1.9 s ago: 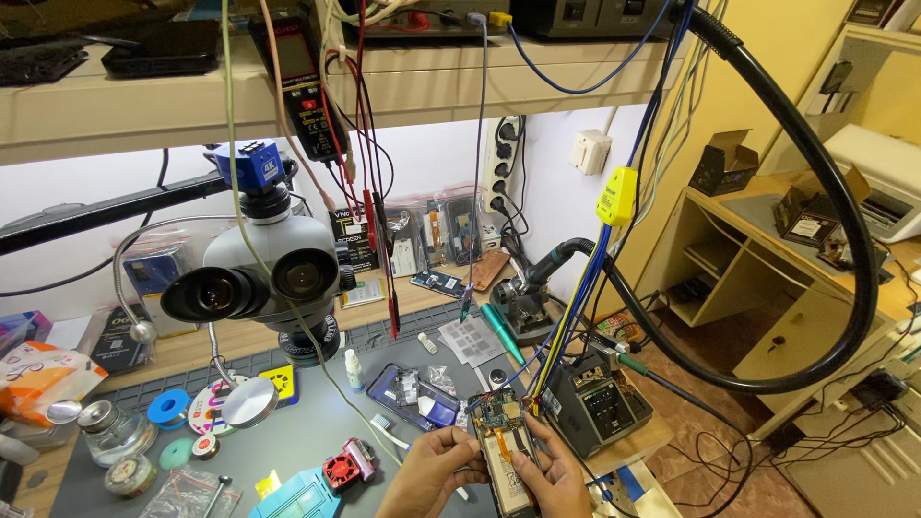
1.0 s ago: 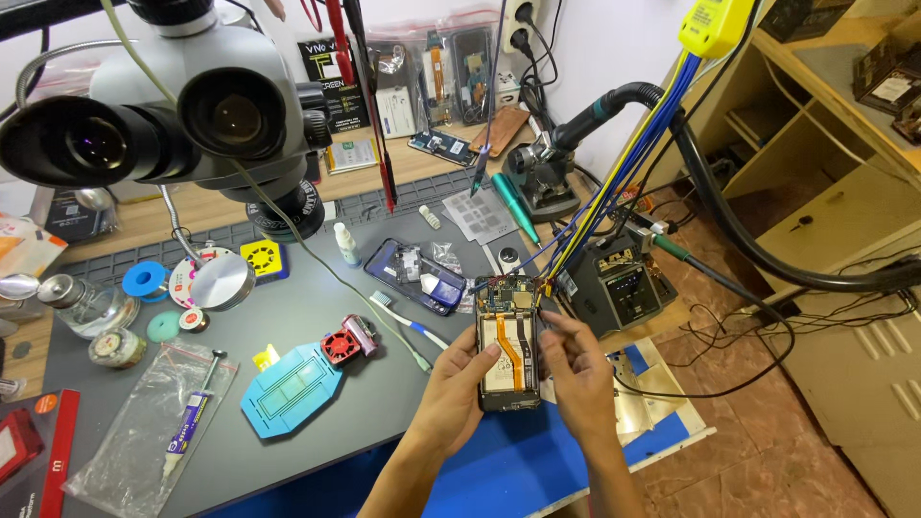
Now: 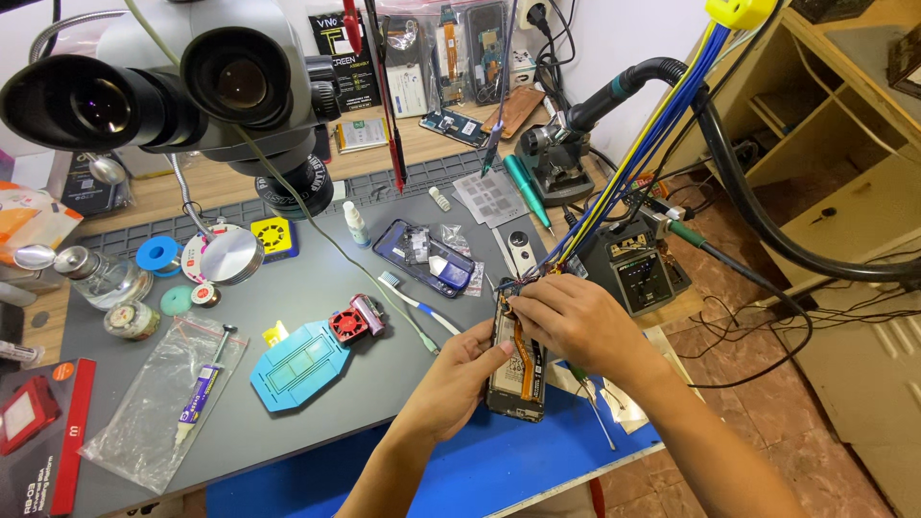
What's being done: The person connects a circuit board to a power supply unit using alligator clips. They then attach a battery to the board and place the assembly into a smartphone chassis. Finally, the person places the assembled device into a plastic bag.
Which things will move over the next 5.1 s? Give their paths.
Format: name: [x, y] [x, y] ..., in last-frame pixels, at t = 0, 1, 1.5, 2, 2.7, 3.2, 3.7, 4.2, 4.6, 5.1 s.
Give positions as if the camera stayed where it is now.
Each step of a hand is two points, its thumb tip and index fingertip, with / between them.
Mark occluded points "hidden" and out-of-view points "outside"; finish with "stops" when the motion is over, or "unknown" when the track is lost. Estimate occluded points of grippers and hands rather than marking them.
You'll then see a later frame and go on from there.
open smartphone chassis with orange flex cable: [518, 360] [518, 365] [512, 364] [384, 415] [315, 408] [311, 372] [300, 370] [289, 374] [242, 385] [196, 411]
dark blue phone back cover: [423, 258] [423, 258] [423, 258] [423, 258] [423, 258] [423, 258] [420, 257] [428, 253] [442, 306] [310, 370]
blue and yellow power leads with clips: [626, 176] [629, 176] [631, 165] [590, 215] stops
small flat blue brush: [450, 272] [450, 272] [450, 272] [450, 272] [450, 272] [449, 264] hidden hidden hidden [448, 341]
left hand: [514, 339]/[532, 330] [517, 346]/[529, 347] [510, 349]/[525, 342] [373, 417]/[386, 388] [295, 405]/[302, 366] [289, 375]/[284, 346] [277, 378]/[270, 346] [267, 386]/[262, 356] [218, 400]/[221, 371] [172, 436]/[171, 411]
right hand: [515, 318]/[514, 302] [520, 326]/[518, 315] [528, 319]/[522, 302] [495, 319]/[490, 300] [373, 341]/[358, 348] [438, 270]/[447, 254] [433, 292]/[451, 244] [436, 292]/[457, 239] [458, 354]/[476, 288] [326, 418]/[337, 355]

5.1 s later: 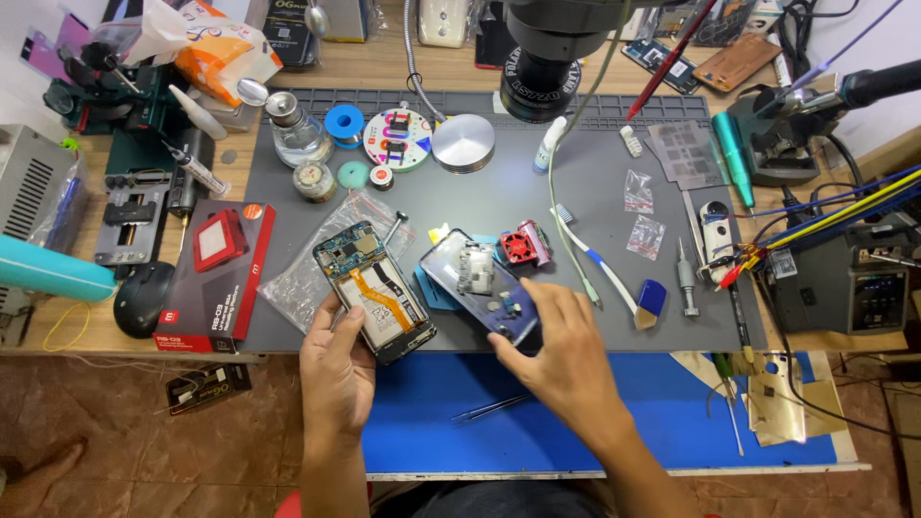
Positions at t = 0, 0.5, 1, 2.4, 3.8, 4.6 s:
open smartphone chassis with orange flex cable: [374, 292] [421, 309] [467, 287] [549, 271] [483, 276] [468, 276]
dark blue phone back cover: [479, 286] [469, 270] [441, 226] [471, 275] [439, 241] [440, 224]
left hand: [356, 309]/[350, 284] [404, 322]/[399, 296] [458, 302]/[447, 276] [453, 256]/[442, 220] [414, 254]/[422, 233] [413, 257]/[423, 239]
right hand: [496, 339]/[523, 281] [473, 320]/[500, 281] [466, 341]/[497, 278] [531, 315]/[571, 259] [477, 319]/[507, 263] [464, 317]/[489, 267]

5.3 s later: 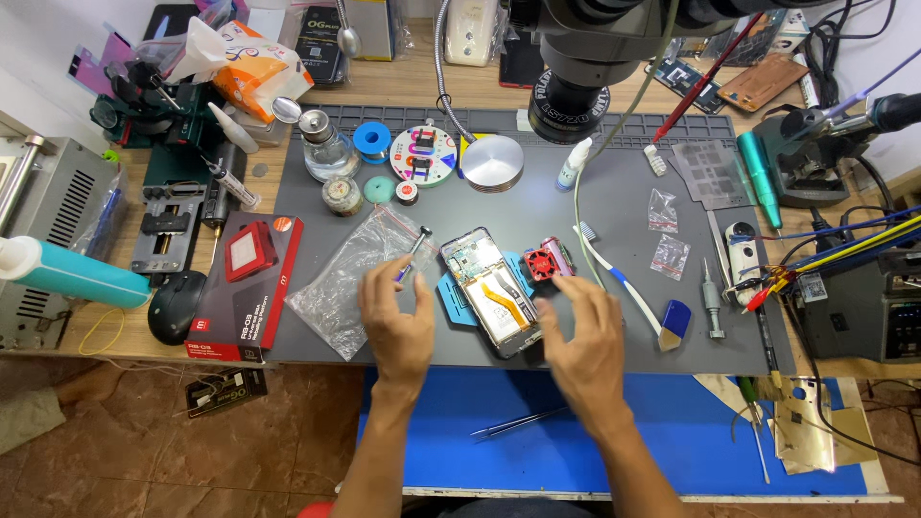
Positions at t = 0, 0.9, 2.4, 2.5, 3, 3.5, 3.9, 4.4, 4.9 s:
open smartphone chassis with orange flex cable: [491, 294] [491, 294] [492, 295] [492, 296] [489, 293] [498, 305] [506, 308] [501, 317] [517, 323]
clear plastic zip bag: [348, 279] [348, 279] [349, 286] [349, 291] [349, 293] [372, 290] [373, 288] [390, 307] [385, 302]
small red fan with pink battery: [547, 262] [655, 253] [666, 244] stops
syringe with purple label: [401, 270] [426, 292] [708, 238] stops
left hand: [411, 278]/[409, 255] [438, 306]/[432, 285] [374, 305]/[391, 291] [371, 313]/[391, 294] [388, 300]/[398, 290] [406, 295]/[404, 296] [404, 294]/[400, 291] [448, 327]/[440, 260] [450, 349]/[474, 244]
right hand: [540, 306]/[554, 278] [618, 273]/[638, 234] [514, 328]/[540, 299] [510, 324]/[534, 296] [507, 319]/[510, 296] [526, 326]/[519, 300] [529, 328]/[522, 302] [527, 333]/[514, 305] [551, 329]/[524, 299]

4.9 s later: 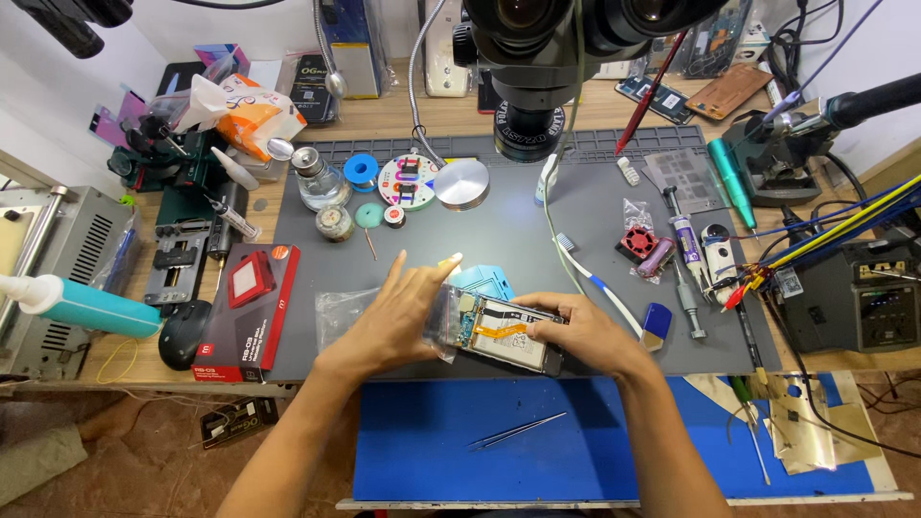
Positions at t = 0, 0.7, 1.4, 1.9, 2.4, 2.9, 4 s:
open smartphone chassis with orange flex cable: [501, 331] [471, 312] [397, 313] [401, 284] [350, 297] [357, 303] [357, 303]
clear plastic zip bag: [377, 319] [403, 310] [402, 313] [405, 277] [353, 292] [354, 301] [354, 301]
light blue octagonal board holder: [479, 285] [479, 285] [479, 285] [479, 285] [474, 300] stops
left hand: [441, 361]/[456, 260] [464, 349]/[486, 259] [485, 350]/[469, 242] [415, 318]/[386, 243] [383, 303]/[316, 267] [416, 308]/[381, 265] [486, 287]/[488, 267]
right hand: [532, 335]/[507, 308] [483, 297]/[480, 285] [471, 283]/[473, 280] [424, 257]/[425, 253] [485, 297]/[485, 281] [537, 309]/[532, 294] [534, 312]/[531, 306]

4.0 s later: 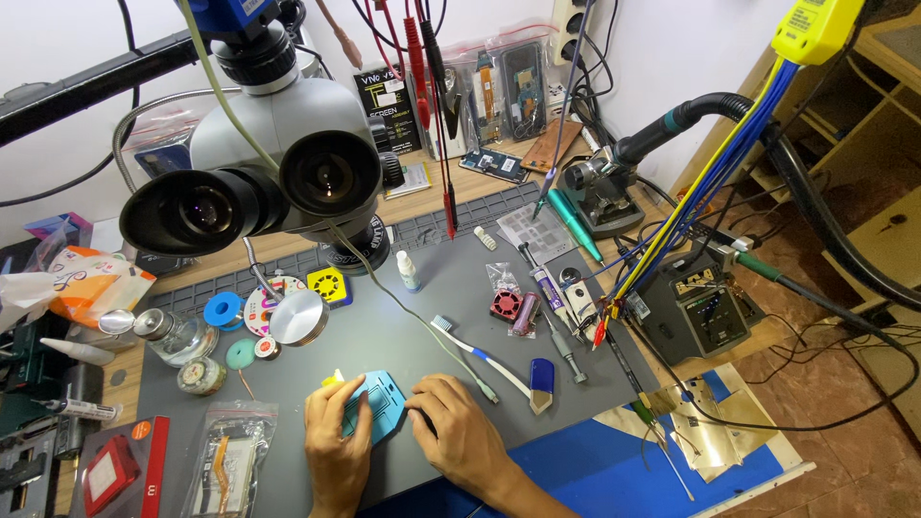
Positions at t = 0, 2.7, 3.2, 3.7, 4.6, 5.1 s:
light blue octagonal board holder: [368, 409] hidden [379, 394] [360, 416] [342, 427] [342, 427]
black phone parts in a zip bag: [524, 86] [527, 80] [546, 94] [554, 109] [461, 410] [391, 485]
right hand: [414, 412]/[410, 407] [506, 112]/[547, 85] [542, 115]/[559, 100] [557, 136]/[568, 122] [495, 413]/[491, 377] [462, 438]/[449, 409]

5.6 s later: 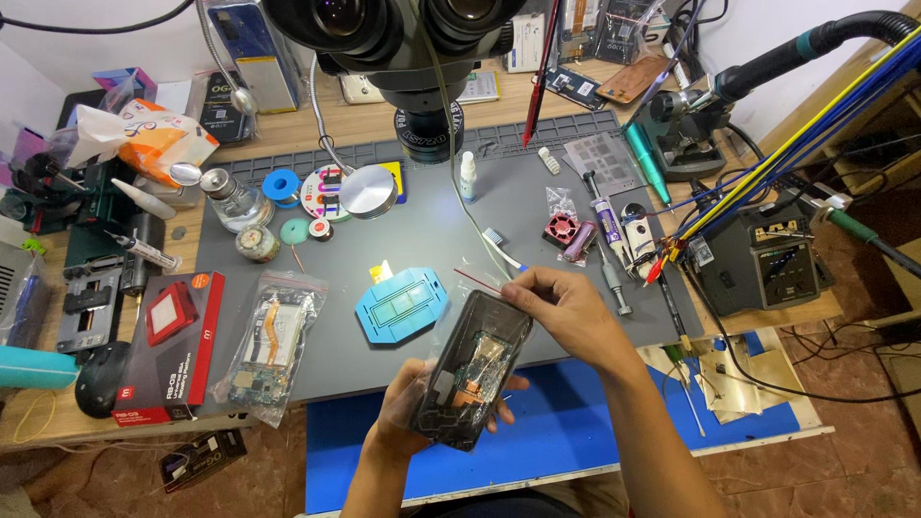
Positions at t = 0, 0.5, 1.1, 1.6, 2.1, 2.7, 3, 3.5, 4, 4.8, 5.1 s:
black phone parts in a zip bag: [473, 368] [482, 310] [464, 302] [460, 301] [460, 302] [461, 309] [451, 311] [444, 306] [445, 307] [449, 312] [459, 302]
left hand: [429, 369]/[502, 353] [391, 325]/[439, 302] [382, 315]/[417, 290] [380, 315]/[413, 291] [379, 316]/[414, 296] [386, 327]/[411, 297] [459, 356]/[375, 281] [444, 347]/[399, 290] [445, 351]/[405, 293] [442, 362]/[361, 287] [412, 357]/[383, 294]
right hand: [504, 289]/[505, 306] [549, 264]/[545, 269] [534, 263]/[529, 271] [527, 268]/[523, 273] [525, 263]/[516, 273] [530, 266]/[532, 283] [516, 272]/[519, 287] [493, 279]/[496, 263] [495, 271]/[502, 276] [510, 273]/[517, 273] [533, 264]/[539, 267]

